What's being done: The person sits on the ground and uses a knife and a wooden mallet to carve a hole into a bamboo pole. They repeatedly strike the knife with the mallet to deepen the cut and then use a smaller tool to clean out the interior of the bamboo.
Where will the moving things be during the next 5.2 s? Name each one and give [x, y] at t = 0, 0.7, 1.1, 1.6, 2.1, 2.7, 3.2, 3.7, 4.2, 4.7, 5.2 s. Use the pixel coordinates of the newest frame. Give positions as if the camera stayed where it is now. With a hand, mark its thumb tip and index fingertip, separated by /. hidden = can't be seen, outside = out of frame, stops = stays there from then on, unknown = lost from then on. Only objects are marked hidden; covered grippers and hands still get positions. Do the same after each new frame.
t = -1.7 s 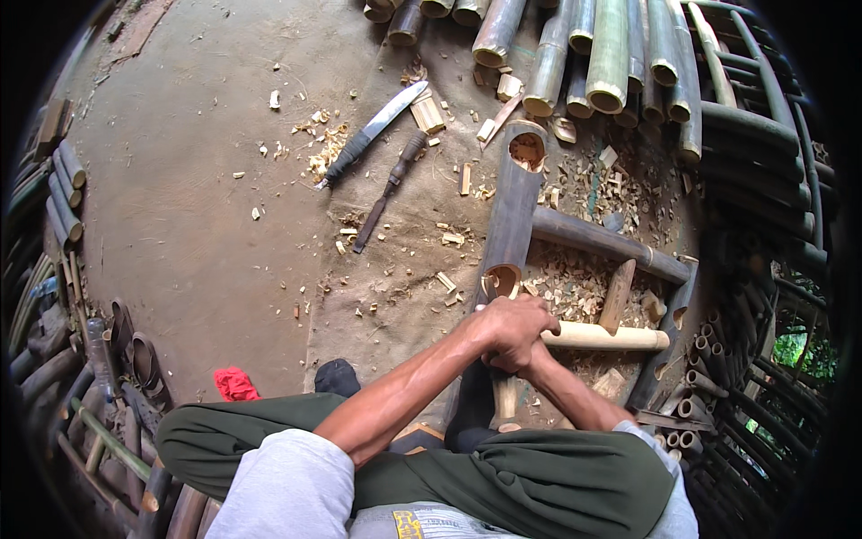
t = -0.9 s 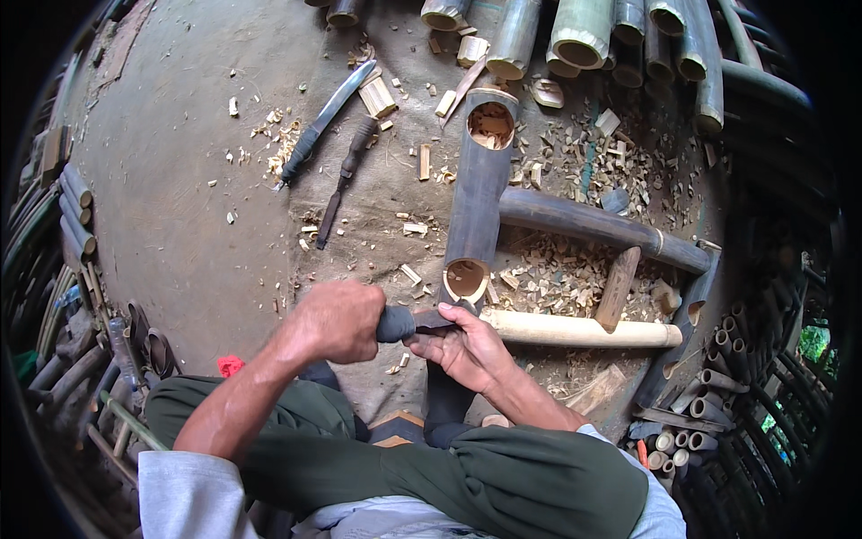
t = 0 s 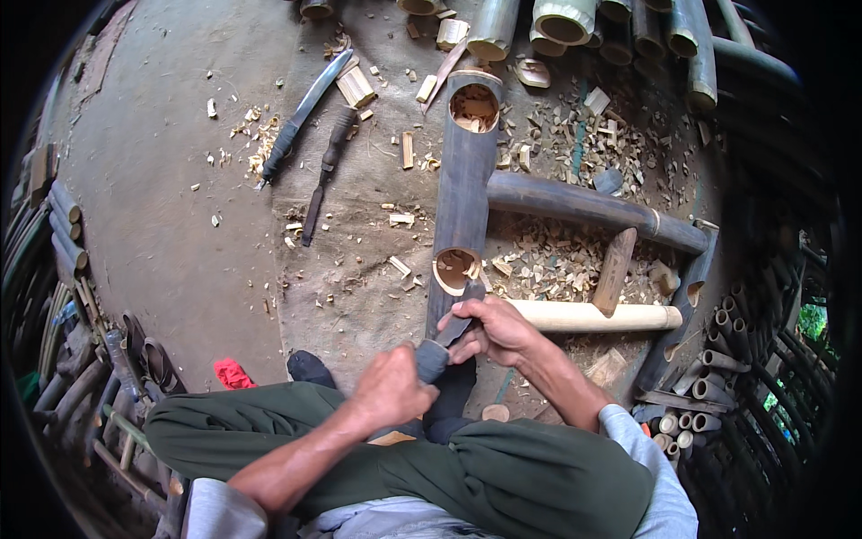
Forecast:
carving knife with cloth-wrapped handle: [442, 344] [408, 291] [403, 316] [403, 300] [437, 281] [476, 333] [395, 284] [401, 306] [442, 306] [506, 266] [480, 259]
left hand: [430, 389]/[408, 363] [370, 332]/[354, 311] [394, 359]/[374, 343] [374, 330]/[364, 317] [393, 293]/[390, 287] [478, 380]/[457, 370] [355, 316]/[350, 292] [380, 346]/[364, 337] [411, 351]/[395, 345] [546, 306]/[604, 263] [538, 295]/[569, 247]
right hand: [457, 305]/[444, 322] [439, 270]/[415, 277] [418, 283]/[405, 296] [426, 273]/[409, 278] [456, 265]/[436, 262] [470, 305]/[470, 324] [421, 273]/[401, 273] [412, 279]/[402, 288] [447, 292]/[418, 293] [542, 284]/[544, 264] [519, 265]/[527, 246]

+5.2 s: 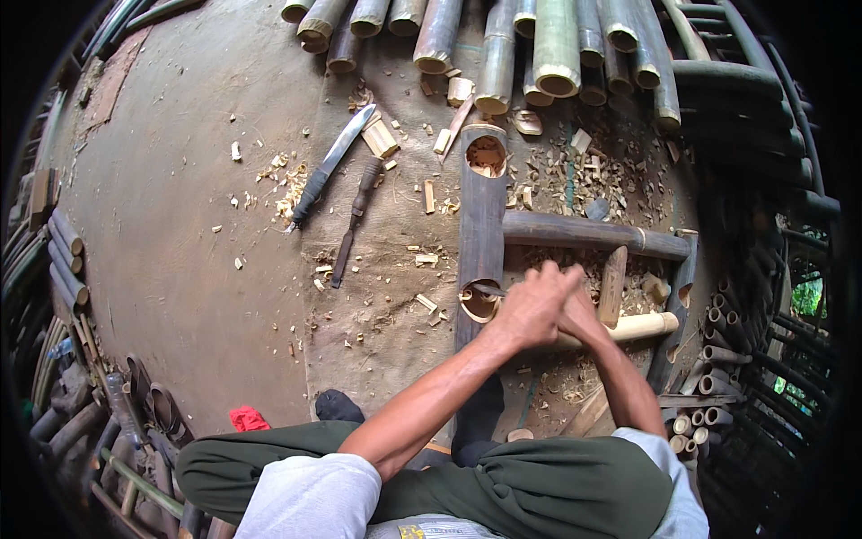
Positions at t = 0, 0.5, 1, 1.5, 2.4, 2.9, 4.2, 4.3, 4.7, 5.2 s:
carving knife with cloth-wrapped handle: [496, 292] [571, 221] hidden hidden hidden [478, 369] [444, 353] [428, 334] [481, 300] [458, 311]
left hand: [551, 317]/[573, 271] [534, 267]/[514, 202] [565, 323]/[570, 246] [540, 352]/[557, 293] [544, 357]/[561, 310] [462, 411]/[449, 354] [443, 394]/[427, 378] [406, 372]/[397, 355] [434, 296]/[430, 295] [421, 328]/[410, 321]
right hand: [529, 295]/[534, 277] [513, 263]/[510, 248] [548, 328]/[532, 302] [525, 338]/[514, 314] [524, 340]/[510, 322] [490, 343]/[473, 349] [454, 329]/[445, 344] [445, 315]/[430, 325] [475, 286]/[460, 283] [472, 297]/[450, 294]

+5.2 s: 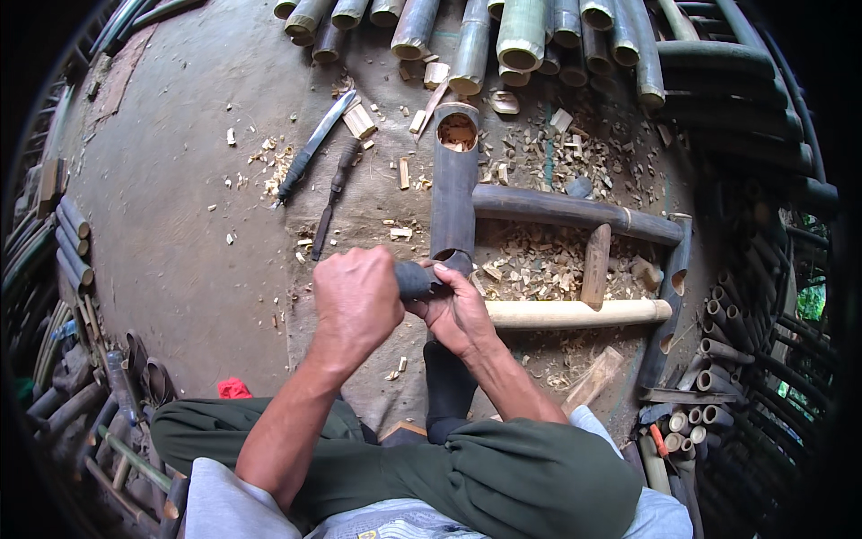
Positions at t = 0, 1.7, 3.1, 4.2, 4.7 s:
carving knife with cloth-wrapped handle: [424, 279] hidden hidden [428, 345] [425, 332]
left hand: [385, 294]/[375, 287] [532, 271]/[558, 216] [520, 336]/[542, 276] [393, 391]/[384, 355] [390, 373]/[374, 358]
right hand: [440, 267]/[419, 264] [548, 257]/[544, 233] [509, 332]/[503, 311] [452, 316]/[431, 325] [440, 305]/[422, 319]

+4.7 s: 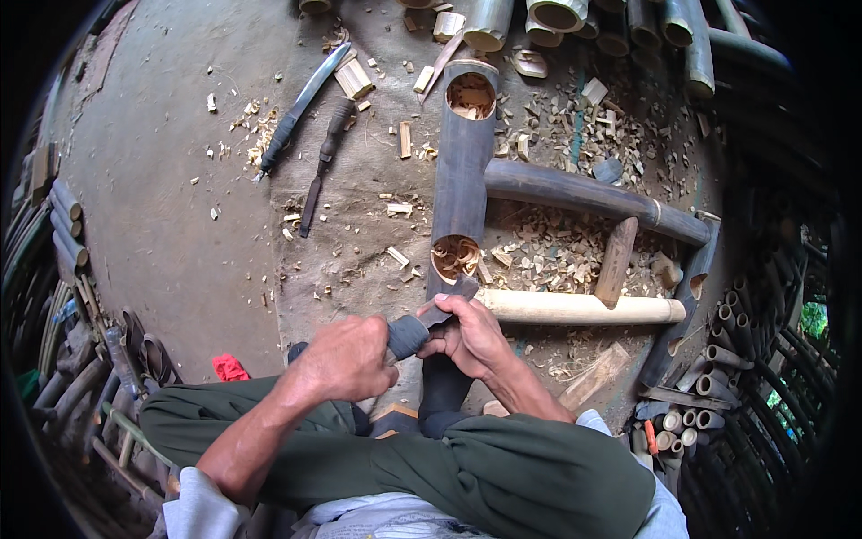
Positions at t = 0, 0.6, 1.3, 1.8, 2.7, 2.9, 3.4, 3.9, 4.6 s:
carving knife with cloth-wrapped handle: [423, 323] [436, 343] [473, 258] [514, 290] [564, 332] [552, 378] stops
dark chisel with wooden handle: [325, 162] [325, 162] [325, 162] [325, 162] [329, 134] [326, 160] [395, 209] [556, 273] [504, 286]
frayed wooden club mallet: [593, 377] [593, 377] [593, 377] [593, 377] [593, 377] [593, 377] [576, 398] [574, 401] [630, 433]
left hand: [382, 372]/[367, 352] [441, 389]/[423, 356] [437, 293]/[429, 284] [528, 330]/[584, 297] [351, 115]/[324, 98] [345, 114]/[325, 102] [342, 122]/[380, 110] [557, 275]/[571, 264] [541, 309]/[533, 292]
right hand: [442, 295]/[421, 309] [445, 303]/[440, 324] [476, 252]/[436, 245] [504, 300]/[512, 280] [551, 340]/[564, 339] [538, 379]/[549, 377] [560, 381]/[588, 388] [564, 392]/[586, 389] [594, 442]/[644, 402]

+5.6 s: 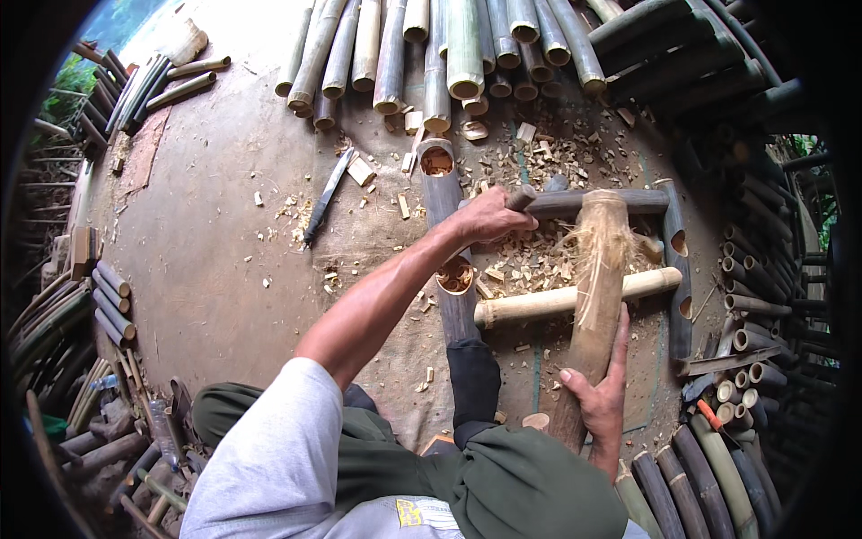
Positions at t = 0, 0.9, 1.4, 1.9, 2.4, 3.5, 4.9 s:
dark chisel with wooden handle: [501, 212] [494, 259] [490, 285] [399, 247] [412, 259] hidden [421, 279]
frayed wooden club mallet: [593, 317] [487, 241] [569, 270] [485, 237] [303, 218] [309, 243] [392, 234]
left hand: [531, 223]/[517, 227] [501, 266]/[509, 252] [522, 282]/[510, 284] [383, 212]/[395, 221] [398, 233]/[403, 232] [421, 248]/[423, 234] [431, 260]/[442, 262]
right hand: [569, 373]/[623, 304] [515, 298]/[508, 199] [549, 358]/[603, 269] [519, 326]/[529, 205] [432, 283]/[348, 193] [425, 273]/[342, 219] [479, 300]/[435, 189]

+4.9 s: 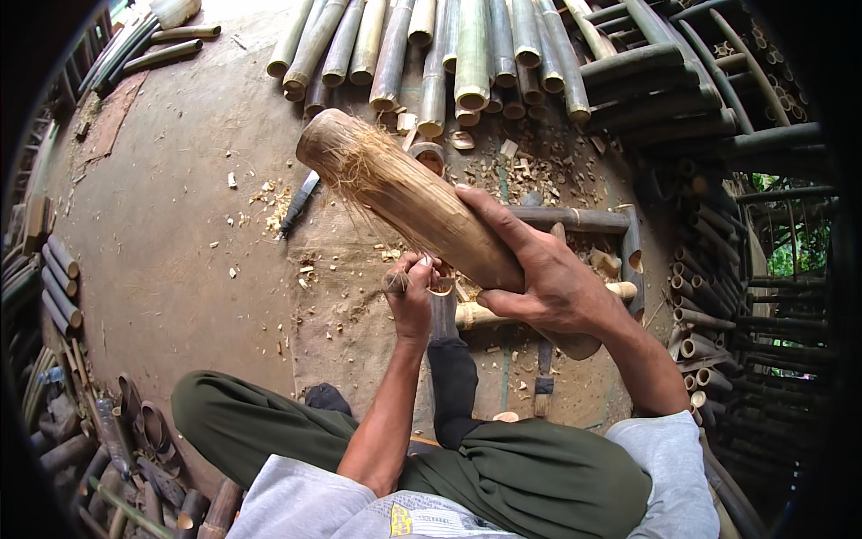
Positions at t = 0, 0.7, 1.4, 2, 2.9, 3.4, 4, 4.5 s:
frayed wooden club mallet: [444, 226] [356, 234] [455, 247] [516, 250] [479, 248] [463, 249] [447, 239] [382, 242]
left hand: [423, 259]/[433, 262] [443, 268]/[430, 251] [482, 263]/[474, 237] [441, 265]/[446, 268] [413, 258]/[424, 267] [408, 256]/[420, 265] [411, 256]/[422, 264] [430, 260]/[428, 245]
right hand: [495, 297]/[467, 190] [457, 288]/[369, 212] [509, 309]/[470, 212] [531, 329]/[547, 232] [507, 332]/[514, 230] [496, 329]/[498, 224] [490, 320]/[485, 211] [469, 293]/[398, 228]

